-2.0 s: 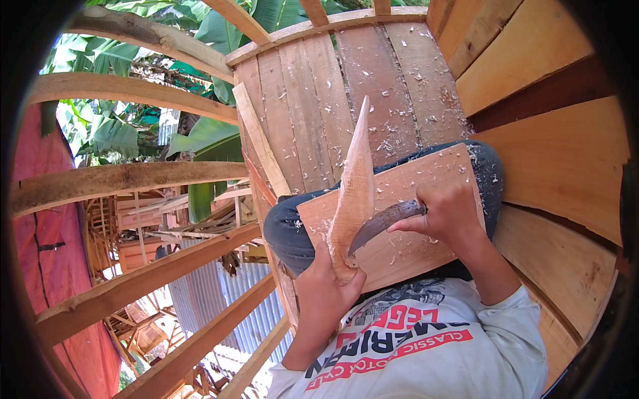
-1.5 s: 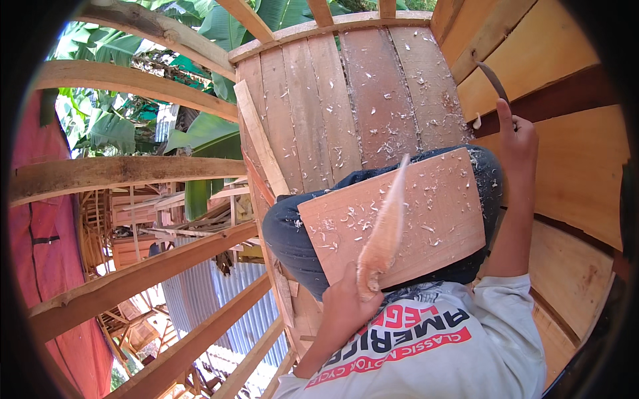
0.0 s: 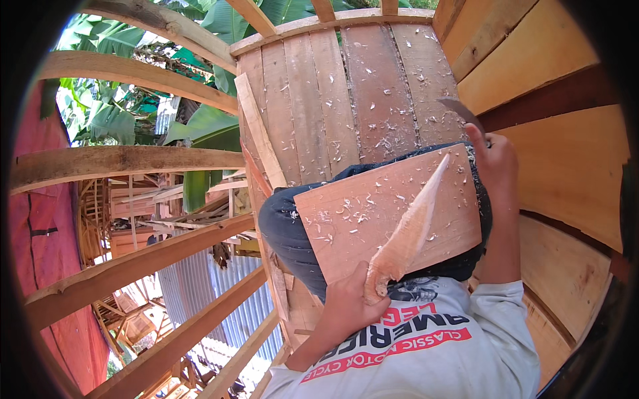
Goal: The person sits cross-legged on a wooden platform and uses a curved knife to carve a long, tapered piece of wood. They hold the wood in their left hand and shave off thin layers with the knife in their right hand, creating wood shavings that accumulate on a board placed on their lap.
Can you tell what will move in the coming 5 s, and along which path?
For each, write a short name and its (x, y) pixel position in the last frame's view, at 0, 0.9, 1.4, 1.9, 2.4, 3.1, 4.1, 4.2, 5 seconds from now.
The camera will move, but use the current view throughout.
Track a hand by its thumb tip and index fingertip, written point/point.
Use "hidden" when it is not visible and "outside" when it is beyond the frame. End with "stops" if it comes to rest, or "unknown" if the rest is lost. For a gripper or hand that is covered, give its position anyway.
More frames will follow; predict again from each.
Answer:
curved knife: (471, 119) (404, 217) (399, 231) (441, 193) (449, 160) (450, 172) (451, 183) (446, 185) (442, 198)
long tapered piece of carved wood: (397, 251) (374, 232) (367, 226) (366, 241) (382, 256) (391, 253) (399, 234) (394, 228) (377, 221)
left hand: (381, 291)/(363, 262) (378, 279)/(365, 256) (370, 289)/(370, 257) (368, 289)/(367, 260) (374, 307)/(381, 275) (379, 305)/(379, 270) (393, 277)/(395, 275) (390, 269)/(387, 271) (386, 265)/(381, 263)
right hand: (466, 129)/(482, 156) (406, 224)/(436, 217) (399, 242)/(425, 232) (435, 203)/(455, 207) (445, 171)/(464, 182) (440, 187)/(460, 188) (422, 204)/(412, 212) (421, 207)/(416, 218) (433, 212)/(452, 209)

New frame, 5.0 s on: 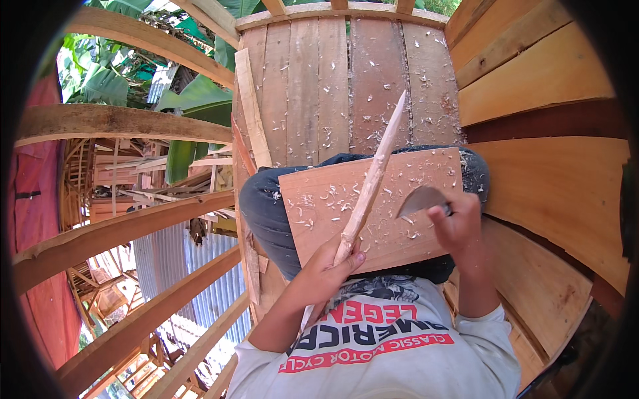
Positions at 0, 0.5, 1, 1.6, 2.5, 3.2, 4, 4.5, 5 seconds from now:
curved knife: (429, 197) (395, 218) (459, 164) (446, 137) (389, 182) (368, 212) (436, 138) (434, 150) (421, 173)
long tapered piece of carved wood: (360, 211) (371, 212) (346, 214) (378, 238) (352, 214) (348, 207) (365, 235) (340, 227) (340, 231)
left hand: (365, 258)/(360, 256) (371, 257)/(369, 235) (356, 259)/(353, 258) (377, 276)/(371, 273) (359, 253)/(354, 238) (353, 253)/(350, 244) (362, 287)/(354, 279) (339, 267)/(324, 255) (326, 268)/(313, 253)
right hand: (419, 209)/(438, 210) (380, 233)/(420, 218) (451, 180)/(460, 196) (428, 170)/(445, 179) (378, 199)/(413, 192) (359, 222)/(395, 204) (425, 157)/(444, 168) (428, 166)/(449, 182) (412, 186)/(440, 190)

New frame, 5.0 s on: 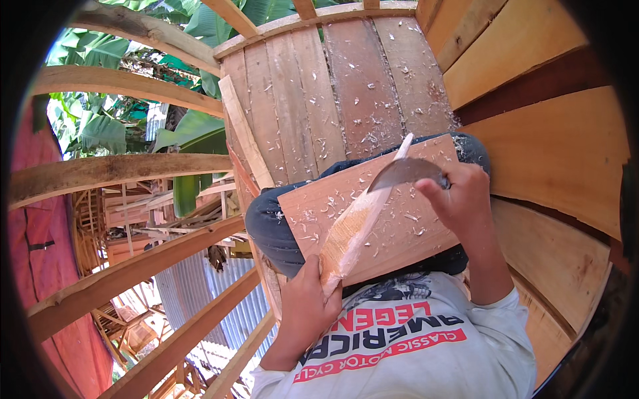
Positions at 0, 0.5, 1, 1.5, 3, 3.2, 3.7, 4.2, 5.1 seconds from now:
curved knife: (415, 169) (397, 203) (456, 140) (395, 197) (396, 202) (399, 196) (479, 116) (460, 137) (402, 205)
long tapered piece of carved wood: (346, 239) (343, 231) (336, 233) (349, 224) (343, 222) (348, 220) (332, 235) (367, 252) (346, 243)
left hand: (338, 277)/(323, 265) (337, 272)/(317, 254) (342, 273)/(320, 266) (357, 266)/(331, 254) (356, 267)/(331, 263) (359, 269)/(334, 266) (351, 273)/(330, 269) (368, 287)/(343, 281) (344, 276)/(320, 266)
right hand: (407, 185)/(438, 182) (390, 219)/(424, 206) (441, 159)/(465, 171) (390, 211)/(429, 199) (392, 216)/(426, 199) (394, 211)/(431, 195) (463, 133)/(475, 157) (444, 159)/(461, 171) (404, 215)/(427, 210)

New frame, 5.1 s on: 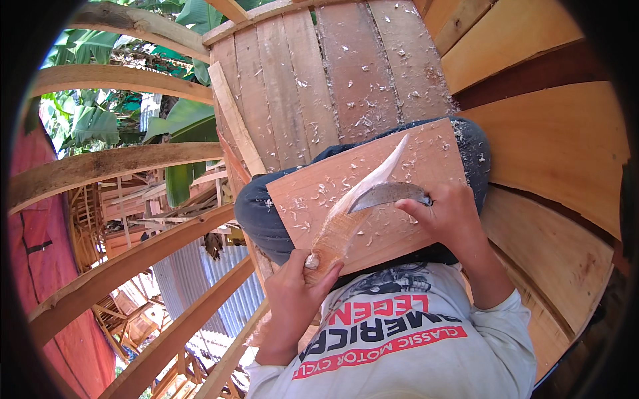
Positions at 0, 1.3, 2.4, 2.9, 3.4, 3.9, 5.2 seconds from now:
curved knife: (396, 192) (390, 175) (461, 127) (413, 189) (403, 189) (385, 217) (423, 144)
long tapered piece of carved wood: (337, 231) (331, 233) (343, 243) (346, 250) (336, 246) (343, 234) (347, 238)
left hand: (336, 266)/(311, 256) (335, 273)/(308, 269) (337, 290)/(329, 263) (342, 293)/(335, 261) (336, 295)/(332, 263) (344, 283)/(341, 255) (350, 280)/(337, 258)
right hand: (399, 203)/(424, 197) (396, 182)/(425, 186) (442, 153)/(458, 168) (416, 187)/(441, 189) (398, 209)/(425, 198) (385, 221)/(423, 205) (415, 173)/(435, 177)

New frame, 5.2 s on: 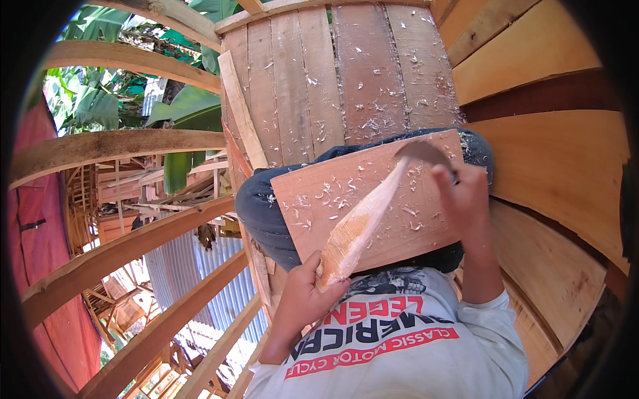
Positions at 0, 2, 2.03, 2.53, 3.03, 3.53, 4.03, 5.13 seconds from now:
curved knife: (432, 154) (463, 182) (420, 213) (476, 164) (422, 201) (477, 126) (487, 129) (461, 144)
long tapered piece of carved wood: (348, 239) (355, 239) (364, 246) (365, 243) (365, 252) (372, 268) (359, 256) (373, 278)
left hand: (348, 281)/(336, 258) (351, 278)/(341, 267) (354, 279)/(343, 266) (348, 284)/(339, 268) (344, 289)/(336, 273) (346, 295)/(339, 280) (341, 293)/(336, 277) (348, 303)/(344, 286)
right hand: (423, 181)/(441, 187) (458, 185)/(463, 186) (444, 197)/(451, 197) (472, 166)/(477, 172) (441, 190)/(449, 191) (468, 149)/(477, 158) (471, 154)/(475, 160) (456, 171)/(461, 175)

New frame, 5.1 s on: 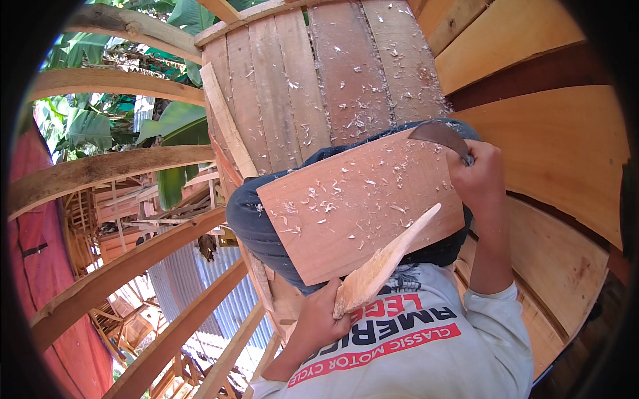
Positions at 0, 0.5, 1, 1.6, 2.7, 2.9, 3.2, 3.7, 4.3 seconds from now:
curved knife: (446, 136) (382, 232) (409, 165) (373, 221) (395, 187) (428, 169) (438, 153) (417, 150) (392, 195)
long tapered piece of carved wood: (368, 277) (329, 238) (338, 249) (335, 250) (341, 257) (342, 256) (343, 258) (346, 264) (348, 262)
left hand: (346, 304)/(340, 287) (328, 283)/(303, 264) (329, 283)/(305, 268) (323, 282)/(300, 267) (336, 297)/(317, 277) (337, 295)/(318, 277) (337, 297)/(319, 282) (337, 301)/(329, 286) (333, 303)/(341, 299)
right hand: (443, 164)/(449, 167) (410, 214)/(420, 211) (425, 181)/(436, 187) (411, 203)/(422, 204) (420, 189)/(428, 191) (435, 181)/(440, 184) (432, 179)/(441, 183) (429, 174)/(436, 180) (421, 188)/(429, 190)

